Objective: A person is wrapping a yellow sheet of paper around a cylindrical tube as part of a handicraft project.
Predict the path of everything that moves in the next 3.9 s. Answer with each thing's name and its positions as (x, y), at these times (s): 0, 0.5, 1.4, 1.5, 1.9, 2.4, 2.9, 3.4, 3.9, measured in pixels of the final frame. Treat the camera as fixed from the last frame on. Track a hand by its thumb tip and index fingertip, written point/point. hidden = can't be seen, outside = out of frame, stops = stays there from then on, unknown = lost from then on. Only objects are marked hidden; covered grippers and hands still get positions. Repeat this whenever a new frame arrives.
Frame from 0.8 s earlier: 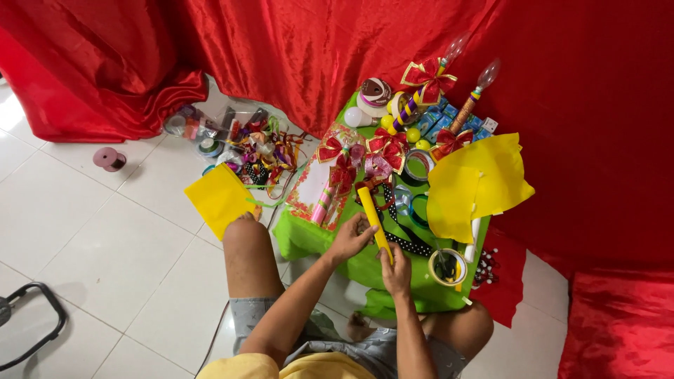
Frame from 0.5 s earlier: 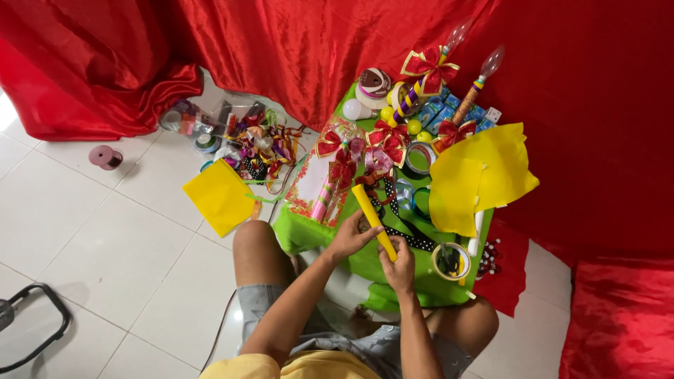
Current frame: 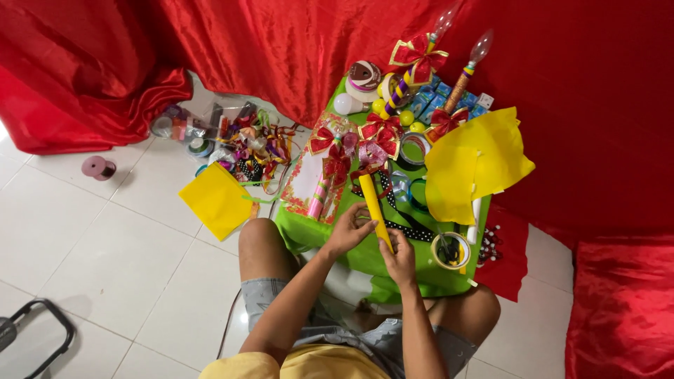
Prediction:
yellow paper-wrapped tube: (376, 214) (374, 215) (367, 210) (367, 214) (369, 211) (369, 211) (369, 213) (371, 214) (358, 214)
left hand: (377, 223)/(371, 203) (381, 230)/(373, 206) (373, 222)/(374, 207) (371, 221)/(372, 208) (375, 223)/(374, 205) (377, 223)/(378, 207) (381, 222)/(379, 208) (377, 220)/(379, 207) (364, 215)/(365, 204)
right hand: (380, 240)/(381, 231) (373, 245)/(379, 236) (375, 243)/(380, 233) (382, 238)/(384, 231) (377, 248)/(379, 237) (376, 249)/(379, 239) (377, 249)/(380, 240) (381, 250)/(382, 239) (388, 218)/(390, 207)

